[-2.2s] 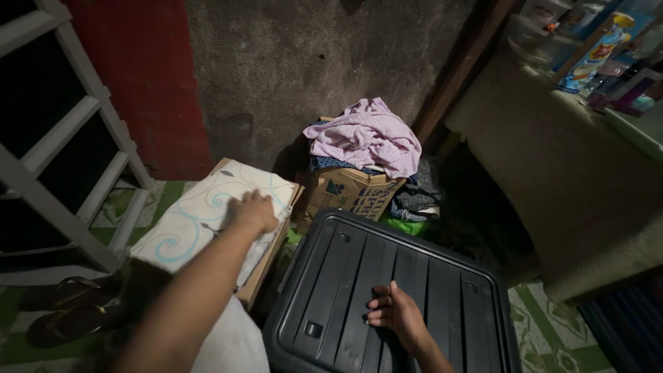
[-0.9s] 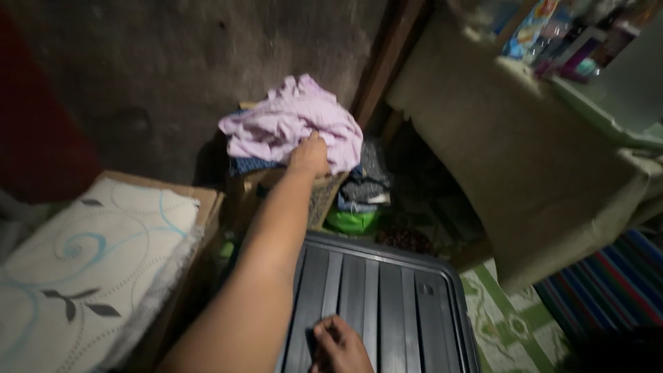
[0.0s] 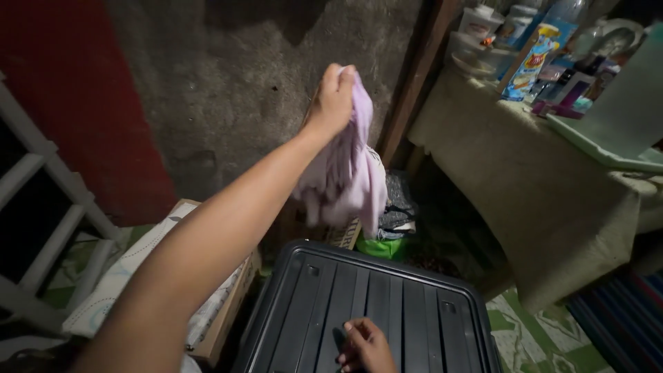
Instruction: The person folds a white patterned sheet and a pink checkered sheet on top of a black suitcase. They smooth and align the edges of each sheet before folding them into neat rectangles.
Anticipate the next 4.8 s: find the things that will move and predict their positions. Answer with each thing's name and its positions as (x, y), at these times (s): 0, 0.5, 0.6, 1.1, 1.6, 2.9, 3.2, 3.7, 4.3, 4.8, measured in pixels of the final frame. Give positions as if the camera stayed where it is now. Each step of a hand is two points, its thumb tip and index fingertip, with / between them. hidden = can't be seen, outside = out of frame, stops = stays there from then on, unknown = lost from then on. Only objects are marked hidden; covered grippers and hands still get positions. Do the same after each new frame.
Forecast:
pink checkered sheet: (344, 166) (295, 293) (313, 272) (381, 342) (377, 341) (434, 179) (398, 164) (406, 239) (349, 293) (343, 291)
left hand: (352, 64)/(349, 77) (272, 118)/(271, 99) (240, 85)/(239, 77) (383, 318)/(387, 309) (317, 291)/(331, 276) unknown
right hand: (348, 323)/(352, 323) (402, 304)/(398, 294) (440, 288)/(433, 275) (401, 357)/(403, 315) (405, 338)/(401, 332) outside (643, 257)/(629, 265) outside (533, 303)/(519, 302) (518, 324)/(506, 306)

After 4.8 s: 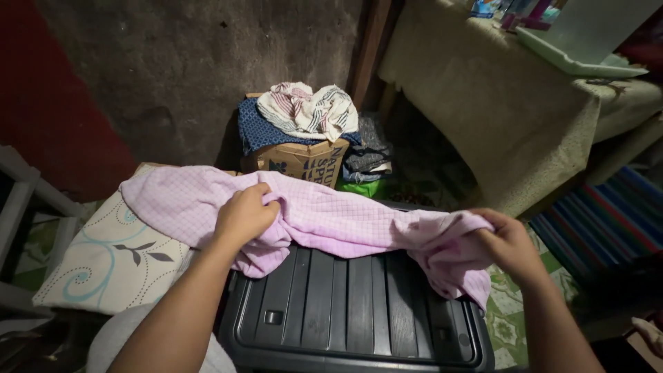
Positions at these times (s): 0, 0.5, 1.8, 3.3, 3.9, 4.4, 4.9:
pink checkered sheet: (321, 221) (338, 238) (314, 245) (314, 235) (313, 237) (305, 236) (303, 238)
left hand: (267, 199)/(263, 191) (223, 184)/(234, 190) (347, 307)/(350, 301) (340, 226)/(326, 228) (314, 284)/(312, 280) (321, 299)/(317, 294) (321, 309)/(321, 293)
right hand: (485, 227)/(474, 214) (510, 230)/(496, 234) (419, 239)/(430, 222) (486, 237)/(483, 223) (521, 241)/(531, 236) (505, 202)/(507, 206) (400, 254)/(408, 244)

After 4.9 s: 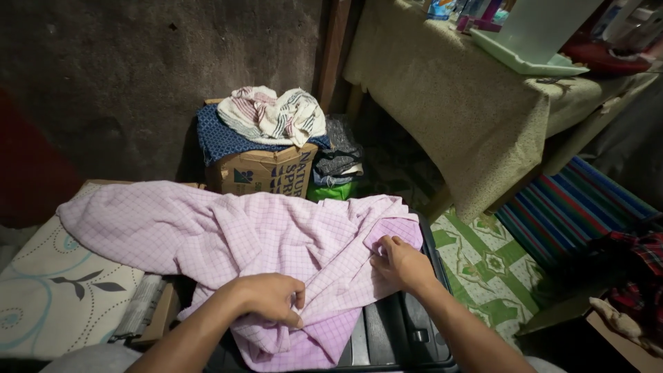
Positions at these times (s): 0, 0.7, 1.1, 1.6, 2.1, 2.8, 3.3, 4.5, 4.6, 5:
pink checkered sheet: (275, 252) (269, 246) (255, 246) (276, 242) (292, 235) (300, 241) (283, 242) stops
left hand: (296, 327)/(296, 309) (309, 277)/(306, 272) (327, 235)/(324, 233) (321, 261)/(315, 245) (237, 219)/(235, 211) (223, 192)/(229, 187) (303, 258)/(306, 251) (335, 273)/(336, 270) (334, 275)/(335, 269) (334, 271)/(341, 263)
right hand: (376, 259)/(383, 247) (406, 217)/(404, 220) (345, 264)/(344, 257) (368, 244)/(366, 244) (426, 213)/(424, 209) (443, 215)/(447, 207) (390, 242)/(386, 228) (351, 261)/(346, 259) (348, 263)/(342, 261) (346, 264)/(338, 259)

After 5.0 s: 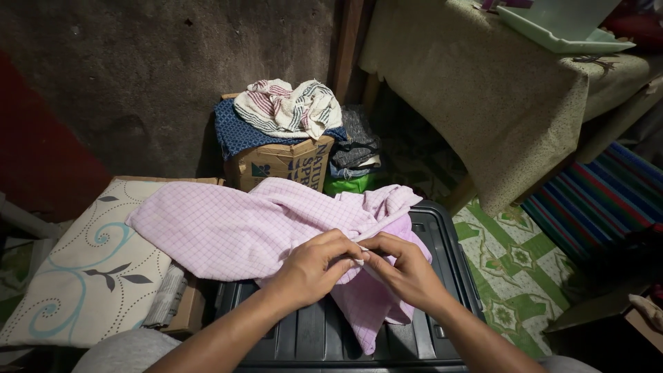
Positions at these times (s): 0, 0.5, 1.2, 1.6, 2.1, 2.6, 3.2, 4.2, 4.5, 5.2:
pink checkered sheet: (295, 230) (296, 229) (305, 219) (294, 211) (279, 222) (278, 224) (273, 226) (278, 217) (281, 195) (314, 110)
left hand: (351, 263)/(358, 255) (351, 254)/(354, 245) (191, 155)/(187, 146) (103, 152)/(93, 141) (107, 151)/(107, 146) (106, 153)/(106, 149) (95, 162)/(99, 157) (97, 153)/(98, 148) (92, 148)/(92, 142) outside
right hand: (363, 256)/(355, 251) (360, 263)/(353, 253) (444, 219)/(437, 199) (474, 233)/(480, 213) (444, 235)/(445, 201) (393, 273)/(382, 255) (453, 283)/(457, 279) (479, 217)/(486, 216) (546, 197)/(553, 193) (661, 33)/(630, 40)

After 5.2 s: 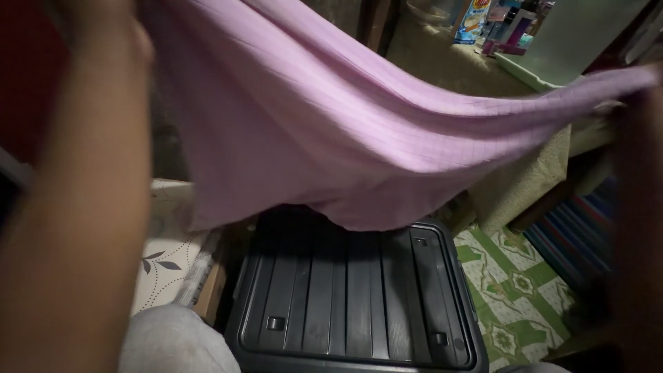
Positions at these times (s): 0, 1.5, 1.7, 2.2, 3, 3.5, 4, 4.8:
pink checkered sheet: (342, 135) (353, 269) (352, 268) (353, 271) (414, 134) (350, 290) (353, 299) (354, 297)
left hand: (154, 2)/outside (257, 252)/(257, 253) (264, 260)/(263, 259) (257, 225)/(256, 225) (116, 76)/(110, 58) (220, 273)/(219, 279) (217, 273)/(214, 286) (327, 305)/(326, 271)
right hand: (632, 90)/(609, 93) (510, 283)/(503, 280) (497, 284)/(489, 284) (494, 261)/(489, 260) (650, 154)/(628, 153) (516, 325)/(512, 333) (522, 345)/(520, 357) (330, 316)/(333, 284)

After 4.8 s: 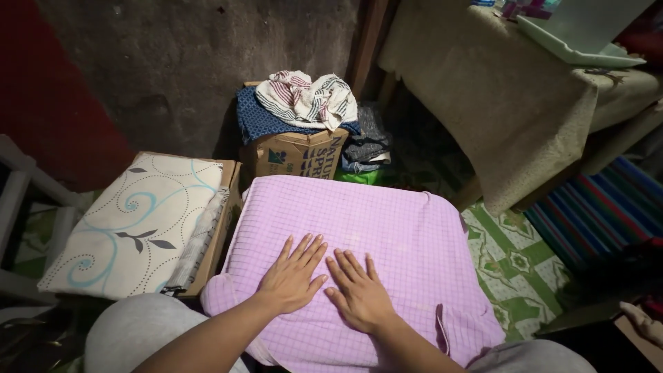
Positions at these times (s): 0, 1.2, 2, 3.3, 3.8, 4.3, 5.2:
pink checkered sheet: (350, 269) (350, 269) (356, 272) (383, 228) (397, 106) (370, 251) (353, 269)
left hand: (324, 278)/(322, 244) (261, 221)/(228, 209) (263, 224)/(235, 211) (281, 238)/(291, 227) (186, 20)/outside (184, 264)/(186, 262) (286, 263)/(274, 272)
right hand: (327, 290)/(330, 258) (464, 248)/(468, 267) (453, 264)/(452, 258) (547, 191)/(558, 195) unknown

